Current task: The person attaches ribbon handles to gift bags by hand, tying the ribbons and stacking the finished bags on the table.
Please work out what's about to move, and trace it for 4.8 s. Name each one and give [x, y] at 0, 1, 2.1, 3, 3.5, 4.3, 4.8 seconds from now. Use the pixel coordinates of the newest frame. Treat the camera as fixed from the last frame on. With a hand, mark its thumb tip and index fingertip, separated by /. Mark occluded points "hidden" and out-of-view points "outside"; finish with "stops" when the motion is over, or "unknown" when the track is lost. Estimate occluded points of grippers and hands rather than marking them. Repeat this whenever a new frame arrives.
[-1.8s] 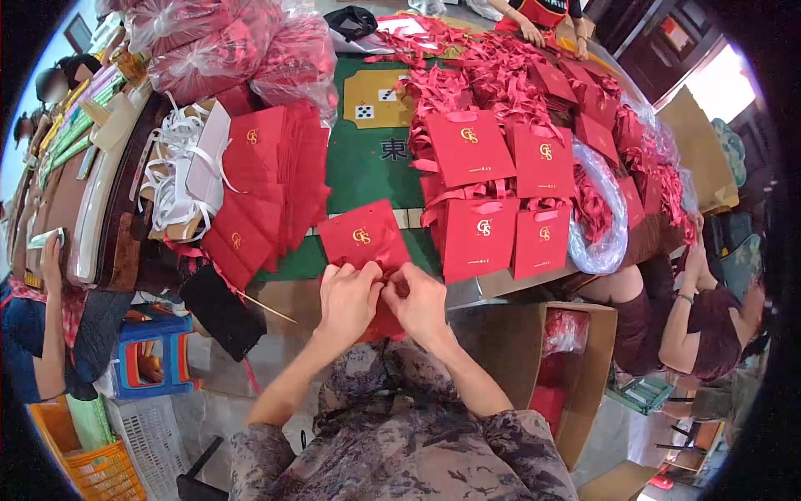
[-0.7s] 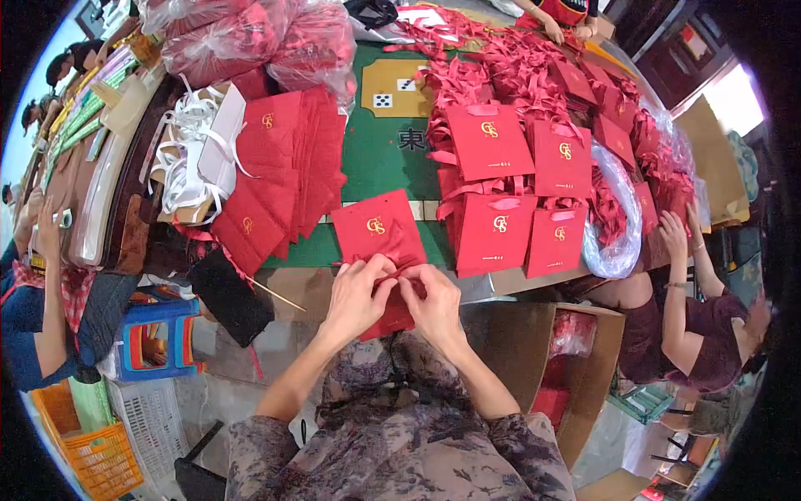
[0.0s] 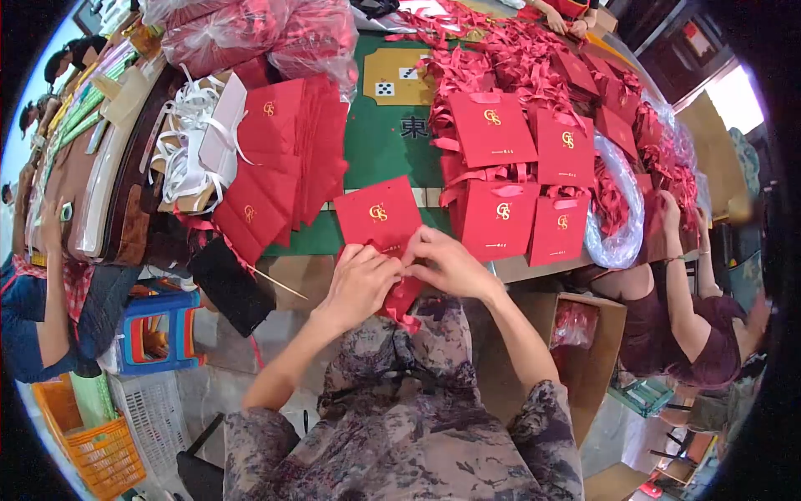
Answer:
red paper gift bag with gold logo: [393, 291] [377, 272] [373, 280] [371, 273] [372, 271] [374, 289] [386, 293]
red satin ribbon: [404, 307] [398, 253] [390, 242] [393, 225] [391, 225] [407, 241] [392, 287]
left hand: [396, 278]/[396, 273] [382, 236]/[375, 228] [383, 279]/[372, 261] [352, 265]/[343, 243] [355, 266]/[353, 259] [361, 273]/[362, 266] [370, 280]/[373, 273]
right hand: [410, 272]/[408, 263] [412, 281]/[425, 275] [398, 283]/[395, 271] [366, 260]/[372, 257] [370, 266]/[378, 264] [376, 282]/[385, 276] [383, 274]/[381, 269]

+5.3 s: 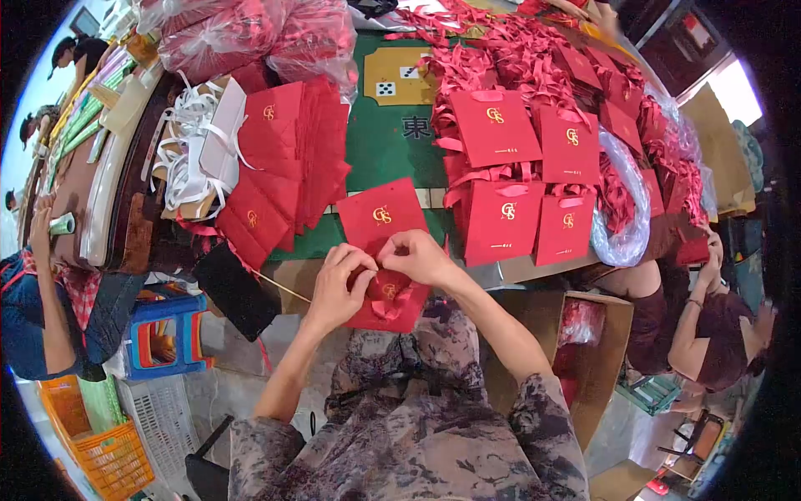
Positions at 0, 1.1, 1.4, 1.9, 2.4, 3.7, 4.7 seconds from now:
red paper gift bag with gold logo: [386, 298] [390, 306] [385, 308] [387, 305] [398, 281] [376, 259] [394, 277]
red satin ribbon: [399, 292] [403, 266] [403, 254] [402, 257] [399, 238] [384, 201] [403, 223]
left hand: [370, 273]/[368, 271] [400, 244]/[391, 239] [400, 240]/[395, 236] [392, 245]/[386, 229] [378, 267]/[356, 264] [377, 277]/[341, 247] [396, 249]/[393, 237]
right hand: [383, 261]/[384, 262] [424, 255]/[433, 253] [407, 244]/[405, 244] [415, 233]/[417, 244] [412, 204]/[411, 213] [412, 180]/[413, 180] [415, 228]/[420, 227]

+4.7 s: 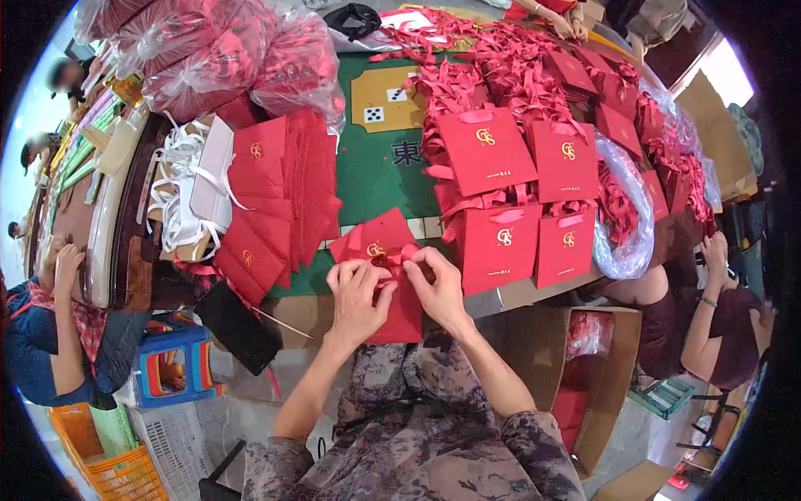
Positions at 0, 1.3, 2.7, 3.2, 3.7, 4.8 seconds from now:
red paper gift bag with gold logo: [393, 308] [388, 310] [488, 150] stops
red paper gift bag with gold logo: [376, 245] [376, 245] [356, 213] [385, 270] stops
left hand: [390, 285]/[386, 274] [359, 293]/[338, 272] [343, 241]/[349, 237] [381, 313]/[387, 311] [383, 323]/[383, 317] [384, 309]/[401, 300]
right hand: [408, 263]/[413, 262] [418, 283]/[436, 254] [521, 147]/[520, 123] [596, 242]/[603, 232] [603, 202]/[608, 198] [415, 303]/[409, 293]

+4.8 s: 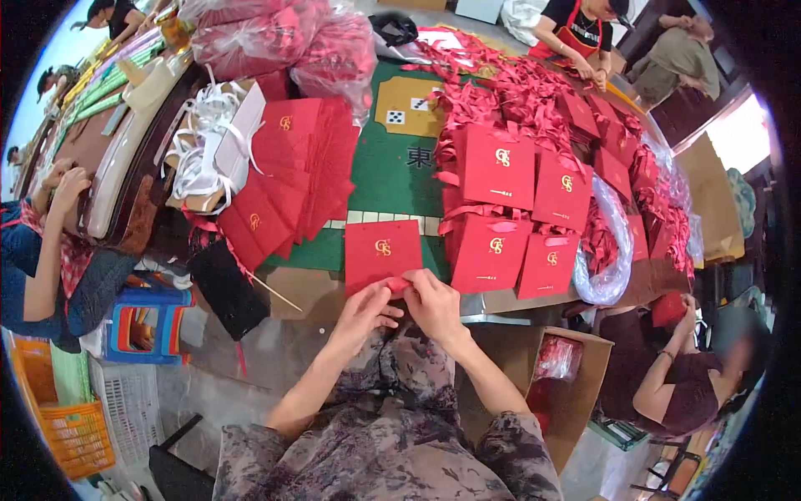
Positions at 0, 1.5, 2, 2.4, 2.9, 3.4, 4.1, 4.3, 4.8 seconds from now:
red paper gift bag with gold logo: [383, 256] [392, 266] [395, 273] [390, 286] [371, 303] [383, 321] [377, 303] stops
red satin ribbon: [396, 286] [407, 242] [412, 268] [417, 289] [422, 316] [410, 306] [410, 292] [410, 289] [407, 285]
left hand: [382, 287]/[397, 284] [394, 250]/[387, 226] [392, 252]/[393, 238] [387, 262]/[387, 249] [386, 288]/[395, 285] [386, 300]/[389, 292] [378, 275]/[376, 264] [382, 274]/[377, 262] [361, 283]/[355, 255]
right hand: [410, 287]/[407, 277] [409, 243]/[414, 240] [406, 248]/[411, 242] [402, 257]/[409, 251] [407, 282]/[405, 279] [426, 237]/[422, 238] [457, 347]/[467, 331] [446, 337]/[454, 324] [438, 324]/[442, 319]

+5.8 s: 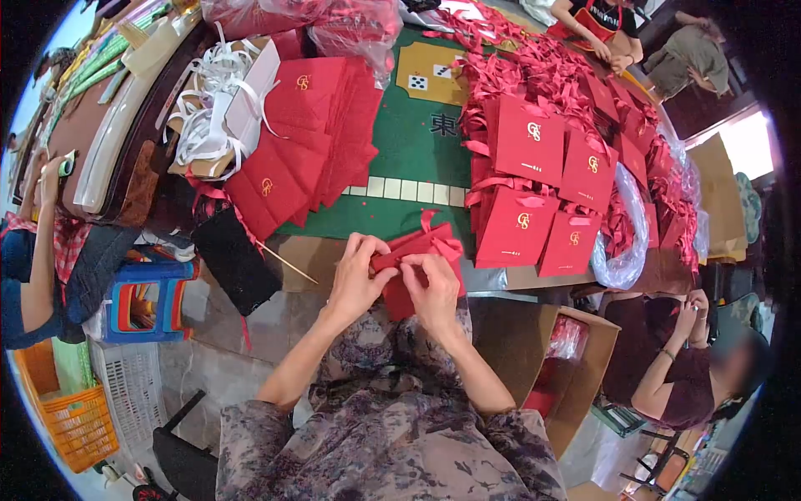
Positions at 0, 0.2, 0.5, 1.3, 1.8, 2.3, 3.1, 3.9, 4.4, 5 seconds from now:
red paper gift bag with gold logo: [413, 272] [414, 271] [417, 268] [410, 277] [415, 286] [405, 289] [407, 290] [403, 291] [405, 288] [420, 273]
red satin ribbon: [441, 244] [442, 243] [445, 241] [443, 247] [416, 268] [431, 287] [399, 246] [403, 266] [405, 266] [417, 234]
left hand: [392, 269]/[383, 251] [393, 270]/[385, 253] [397, 270]/[393, 257] [393, 269]/[392, 255] [397, 272]/[394, 261] [395, 272]/[394, 263] [385, 268]/[383, 254] [414, 217]/[410, 222] [417, 217]/[415, 215] [408, 276]/[388, 226]
right hand: [407, 265]/[410, 259] [409, 266]/[414, 260] [412, 265]/[417, 260] [406, 266]/[413, 262] [423, 253]/[426, 249] [408, 263]/[410, 263] [425, 204]/[428, 205] [426, 226]/[438, 226] [429, 223]/[430, 221] [440, 187]/[433, 185]

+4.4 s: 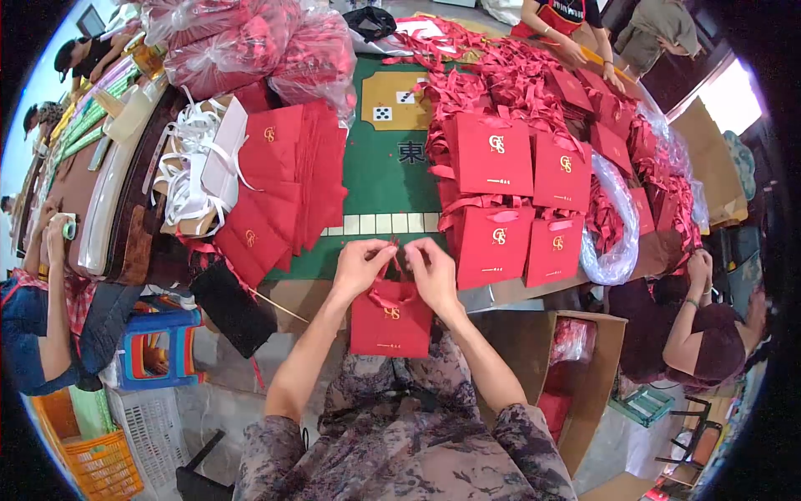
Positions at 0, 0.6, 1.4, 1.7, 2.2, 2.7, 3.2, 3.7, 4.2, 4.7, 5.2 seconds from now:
red paper gift bag with gold logo: [390, 318] [402, 303] [381, 300] [357, 281] [379, 285] [385, 284] [385, 284] [394, 293] [405, 299] [400, 302] [397, 302]
red satin ribbon: [389, 297] [395, 265] [385, 249] [376, 240] [407, 236] [411, 236] [411, 236] [414, 233] [408, 240] [402, 245] [405, 247]
red satin ribbon: hidden hidden hidden hidden [598, 261] [403, 318] [416, 317] [420, 339] [421, 344] [422, 340] [419, 311]
left hand: [392, 249]/[391, 247] [390, 306]/[366, 261] [367, 302]/[356, 275] [331, 285]/[319, 256] [402, 323]/[414, 303] [392, 289]/[407, 285] [411, 307]/[411, 298] [402, 274]/[401, 246] [403, 279]/[397, 268] [397, 283]/[392, 273] [399, 286]/[397, 278]
right hand: [403, 254]/[405, 251] [407, 218]/[402, 217] [497, 237]/[497, 228] [594, 230]/[604, 223] [594, 248]/[596, 248] [413, 317]/[411, 308] [417, 291]/[413, 289] [422, 272]/[424, 264] [418, 279]/[423, 280] [413, 280]/[418, 278] [427, 267]/[425, 261]

